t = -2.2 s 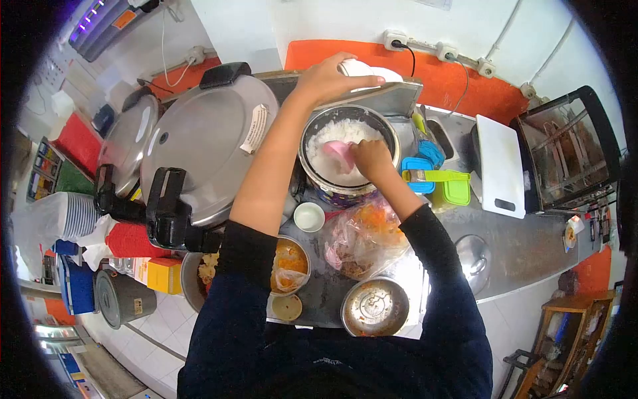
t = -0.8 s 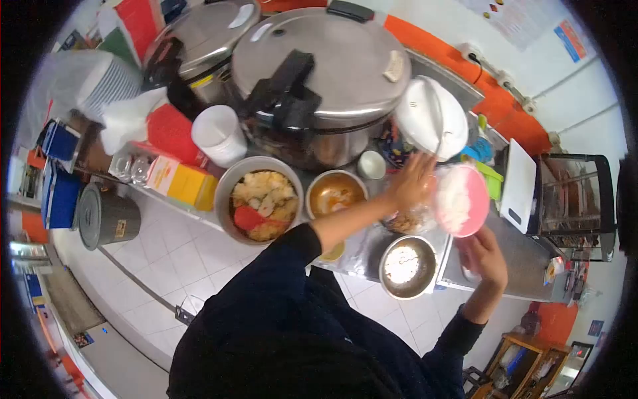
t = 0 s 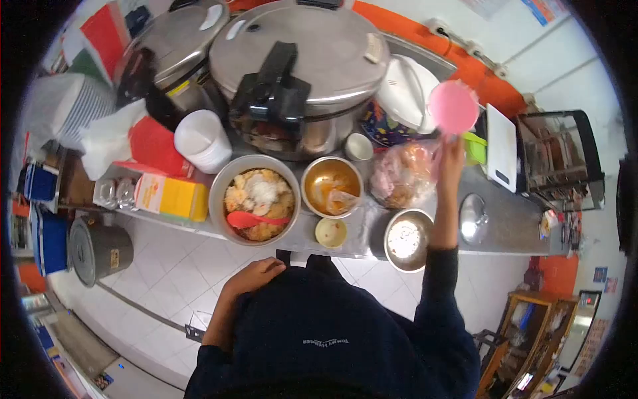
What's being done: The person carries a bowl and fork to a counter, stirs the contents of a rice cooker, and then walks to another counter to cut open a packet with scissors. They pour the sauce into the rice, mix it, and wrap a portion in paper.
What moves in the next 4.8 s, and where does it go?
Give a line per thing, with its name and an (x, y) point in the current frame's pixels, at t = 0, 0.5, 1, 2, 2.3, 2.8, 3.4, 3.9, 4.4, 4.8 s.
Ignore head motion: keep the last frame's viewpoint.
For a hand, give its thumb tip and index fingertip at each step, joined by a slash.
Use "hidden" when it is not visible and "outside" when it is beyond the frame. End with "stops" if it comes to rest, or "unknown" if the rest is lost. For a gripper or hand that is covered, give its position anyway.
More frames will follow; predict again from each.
pink rice scoop: (454, 108) (433, 74) (435, 76) (435, 76) hidden hidden hidden hidden hidden hidden
left hand: (285, 268)/(283, 266) (302, 267)/(304, 267) (437, 319)/(439, 315) (533, 339)/(532, 339) (544, 311)/(542, 310) (556, 252)/(554, 253) (579, 225)/(578, 225) (570, 205)/(570, 204) (569, 197)/(569, 196) (569, 194)/(568, 193)
right hand: (444, 138)/(444, 130) (435, 93)/(440, 87) (461, 267)/(458, 251) (499, 344)/(499, 345) (529, 305)/(528, 305) (554, 258)/(548, 258) (571, 239)/(572, 237) stops

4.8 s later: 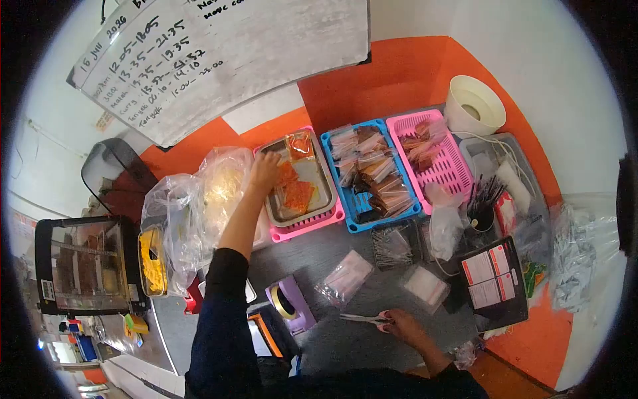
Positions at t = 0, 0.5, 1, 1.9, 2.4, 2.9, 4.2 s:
orange sauce packet: (285, 173) (275, 174) (312, 381) outside outside outside (500, 385)
pink-handled scissors: (372, 320) (392, 318) outside outside outside outside outside
left hand: (275, 171)/(273, 169) (263, 177)/(265, 170) (287, 385)/(288, 381) outside outside outside (502, 391)/(498, 388)
right hand: (382, 327)/(385, 317) (398, 327)/(402, 305) (420, 388)/(435, 365) outside outside outside (498, 397)/(492, 394)

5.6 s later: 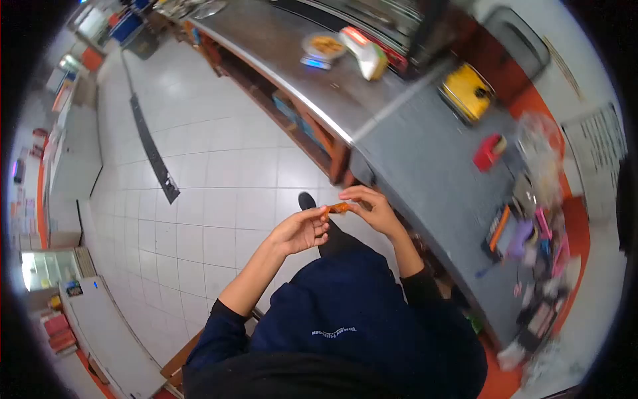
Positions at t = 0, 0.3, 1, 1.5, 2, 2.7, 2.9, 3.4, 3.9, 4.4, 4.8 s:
orange sauce packet: (338, 208) (219, 97) (177, 7) outside outside outside outside stops
left hand: (321, 206)/(323, 212) (203, 100)/(206, 101) (161, 24)/(168, 25) (162, 4)/(164, 4) outside outside outside stops
right hand: (348, 206)/(341, 197) (229, 103)/(225, 100) (182, 2)/(183, 2) outside outside outside stops

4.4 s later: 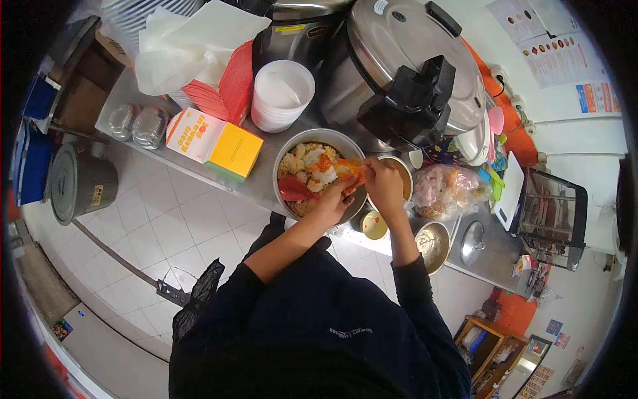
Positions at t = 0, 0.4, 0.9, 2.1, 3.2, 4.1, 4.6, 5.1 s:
orange sauce packet: (350, 171) (353, 176) (386, 187) (442, 212) (409, 201) hidden hidden hidden
red rice paddle: (294, 189) (294, 189) (294, 189) (294, 189) (294, 189) (298, 190) (289, 184) (334, 170)
left hand: (353, 177)/(352, 176) (340, 167)/(344, 169) (319, 177)/(328, 183) (253, 212)/(267, 213) (275, 215)/(280, 216) (269, 196)/(260, 188) (296, 148)/(293, 131) (298, 142)/(297, 132)
right hand: (366, 167)/(367, 164) (368, 170)/(368, 166) (402, 193)/(402, 190) (442, 225)/(442, 224) (407, 210)/(406, 209) (336, 198)/(336, 198) (309, 202)/(314, 190) (336, 197)/(338, 198)

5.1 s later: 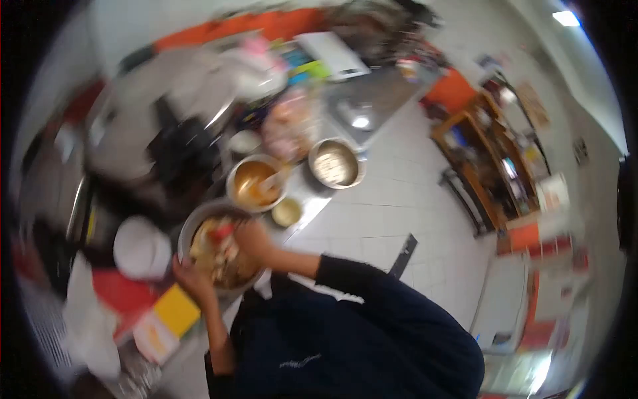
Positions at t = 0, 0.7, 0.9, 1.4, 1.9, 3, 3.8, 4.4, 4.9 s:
red rice paddle: (221, 232) (216, 235) (216, 259) (215, 229) (217, 248) (212, 245) (227, 252) (209, 243) (210, 242)
left hand: (184, 261)/(176, 256) (177, 268)/(171, 263) (179, 267)/(171, 262) (177, 268)/(172, 263) stops
right hand: (242, 246)/(244, 244) (234, 244)/(237, 243) (232, 255)/(233, 254) (227, 241)/(230, 242) (228, 254)/(230, 254) (223, 250)/(226, 244) (231, 249)/(236, 248) (226, 245)/(227, 242) (221, 247)/(223, 242)

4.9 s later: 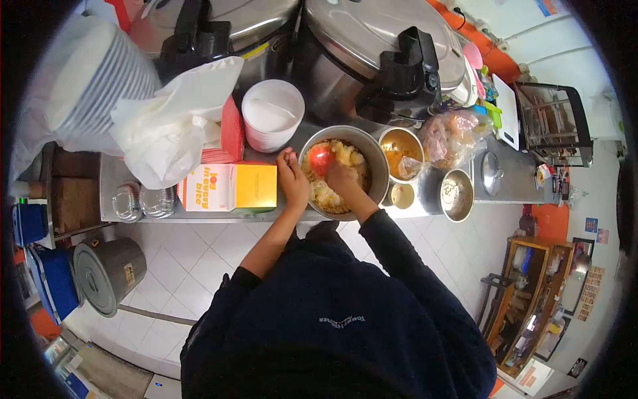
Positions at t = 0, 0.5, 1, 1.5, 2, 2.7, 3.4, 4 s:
red rice paddle: (321, 159) (323, 180) (333, 152) (326, 185) (336, 180) (323, 160) (343, 178) (327, 150)
right hand: (335, 172)/(338, 170) (345, 178)/(348, 177) (352, 170)/(353, 170) (341, 184)/(345, 185) (350, 182)/(351, 183) (335, 173)/(338, 168) (356, 175)/(358, 175) (335, 162)/(339, 162)

